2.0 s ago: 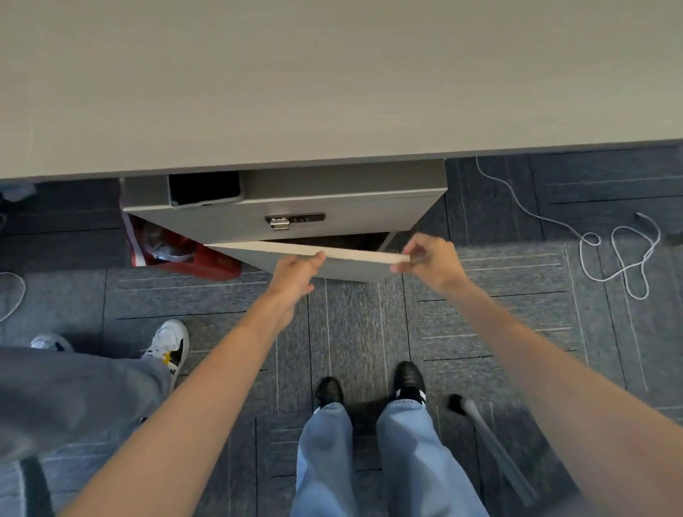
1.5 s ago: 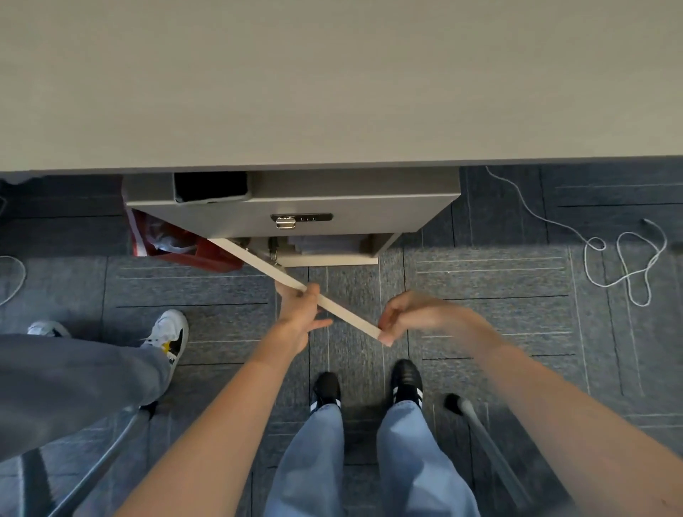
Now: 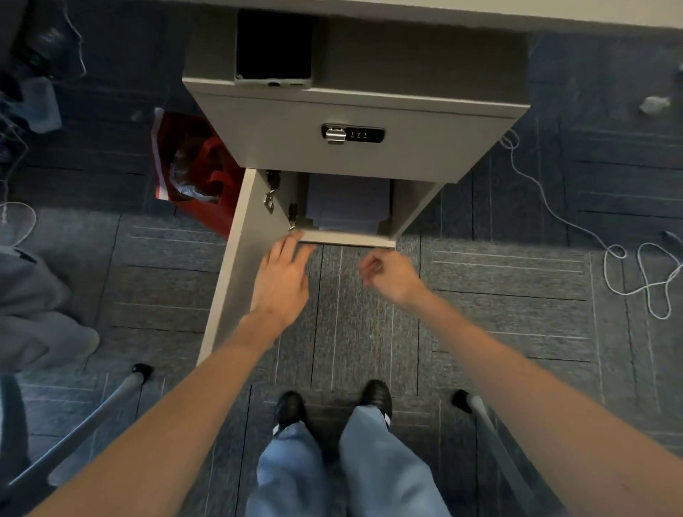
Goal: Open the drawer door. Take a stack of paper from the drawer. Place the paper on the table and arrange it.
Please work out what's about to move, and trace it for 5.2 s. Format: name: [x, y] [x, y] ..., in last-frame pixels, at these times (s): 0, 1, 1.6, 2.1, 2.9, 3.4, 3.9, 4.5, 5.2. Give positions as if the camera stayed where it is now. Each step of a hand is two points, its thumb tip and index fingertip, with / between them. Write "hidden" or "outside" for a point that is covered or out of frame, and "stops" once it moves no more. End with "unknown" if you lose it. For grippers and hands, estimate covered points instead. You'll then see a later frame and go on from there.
stack of white paper: [348, 203] [349, 189] [350, 187] [351, 191] [346, 186] [345, 249] [372, 327] outside outside
left hand: [297, 273]/[311, 246] [324, 203]/[307, 191] [331, 197]/[319, 192] [333, 202]/[337, 206] [322, 216]/[311, 207] [311, 281]/[306, 271] [290, 380]/[283, 352] outside/[428, 377] outside
right hand: [375, 279]/[360, 273] [370, 206]/[381, 196] [369, 213]/[378, 197] [370, 211]/[371, 206] [371, 214]/[374, 210] [387, 278]/[390, 265] [435, 420]/[439, 384] outside outside

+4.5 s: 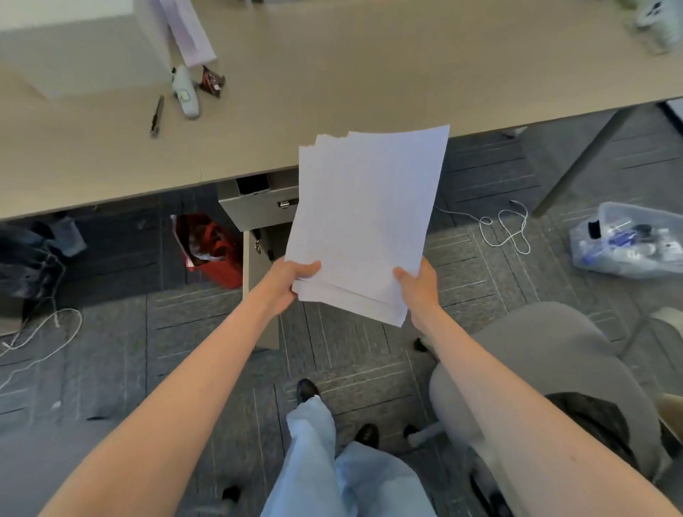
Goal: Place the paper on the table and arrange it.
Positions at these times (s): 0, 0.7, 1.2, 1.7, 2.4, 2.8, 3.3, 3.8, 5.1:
stack of white paper: [365, 222] [386, 70] [408, 1] outside outside outside outside outside outside
left hand: [322, 267]/[322, 254] [338, 104]/[340, 100] [367, 41]/[364, 38] outside outside outside outside outside outside
right hand: [398, 271]/[399, 253] [417, 118]/[423, 109] [440, 21]/[435, 31] outside outside outside outside outside outside

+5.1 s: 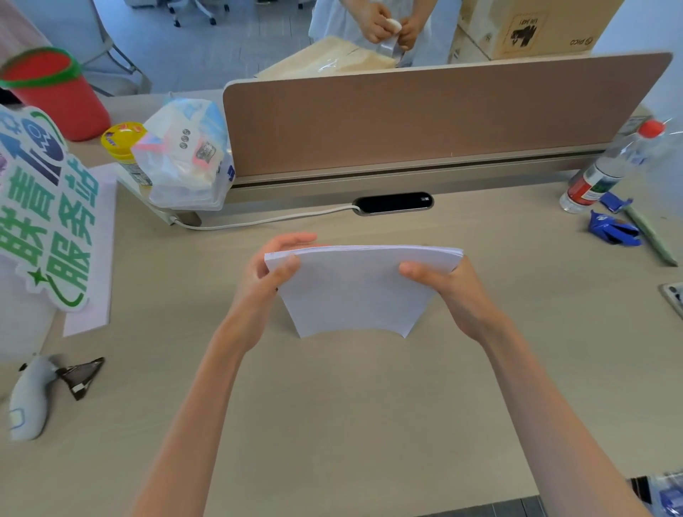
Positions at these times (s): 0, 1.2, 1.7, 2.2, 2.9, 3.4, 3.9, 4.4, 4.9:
stack of white paper: [357, 288] [360, 290] [329, 284] [293, 312] [291, 306] [291, 306] [287, 303] stops
left hand: [302, 258]/[318, 244] [335, 299]/[329, 279] [305, 288]/[303, 270] [247, 283]/[254, 283] [235, 275]/[235, 276] [230, 297]/[230, 292] [231, 348]/[234, 338] [257, 373]/[237, 342] [246, 385]/[230, 353]
right hand: [401, 269]/[398, 264] [392, 292]/[389, 273] [356, 278]/[355, 264] [314, 282]/[316, 277] [326, 271]/[327, 273] [326, 291]/[337, 284] [342, 340]/[342, 334] [335, 350]/[342, 331] [335, 369]/[338, 334]

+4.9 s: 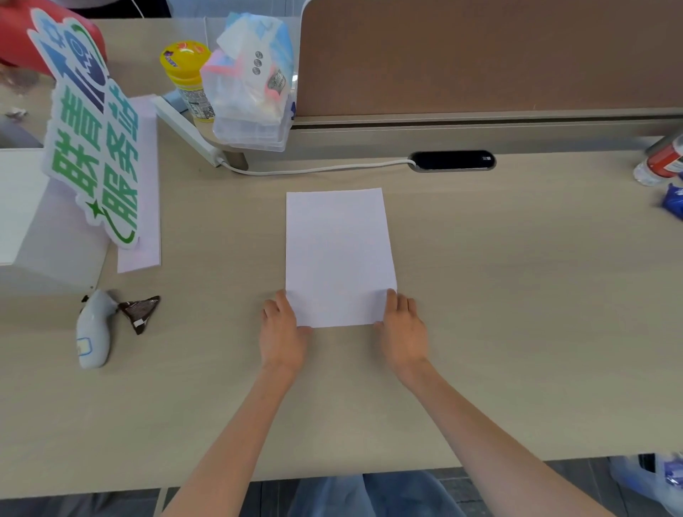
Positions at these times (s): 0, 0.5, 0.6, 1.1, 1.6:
left hand: [302, 333]/[285, 302] [319, 303]/[301, 277] [316, 283]/[306, 264] [329, 228]/[329, 203] [329, 232]/[325, 209]
right hand: [391, 325]/[395, 291] [370, 298]/[382, 276] [365, 283]/[370, 260] [354, 221]/[355, 199] [345, 227]/[349, 201]

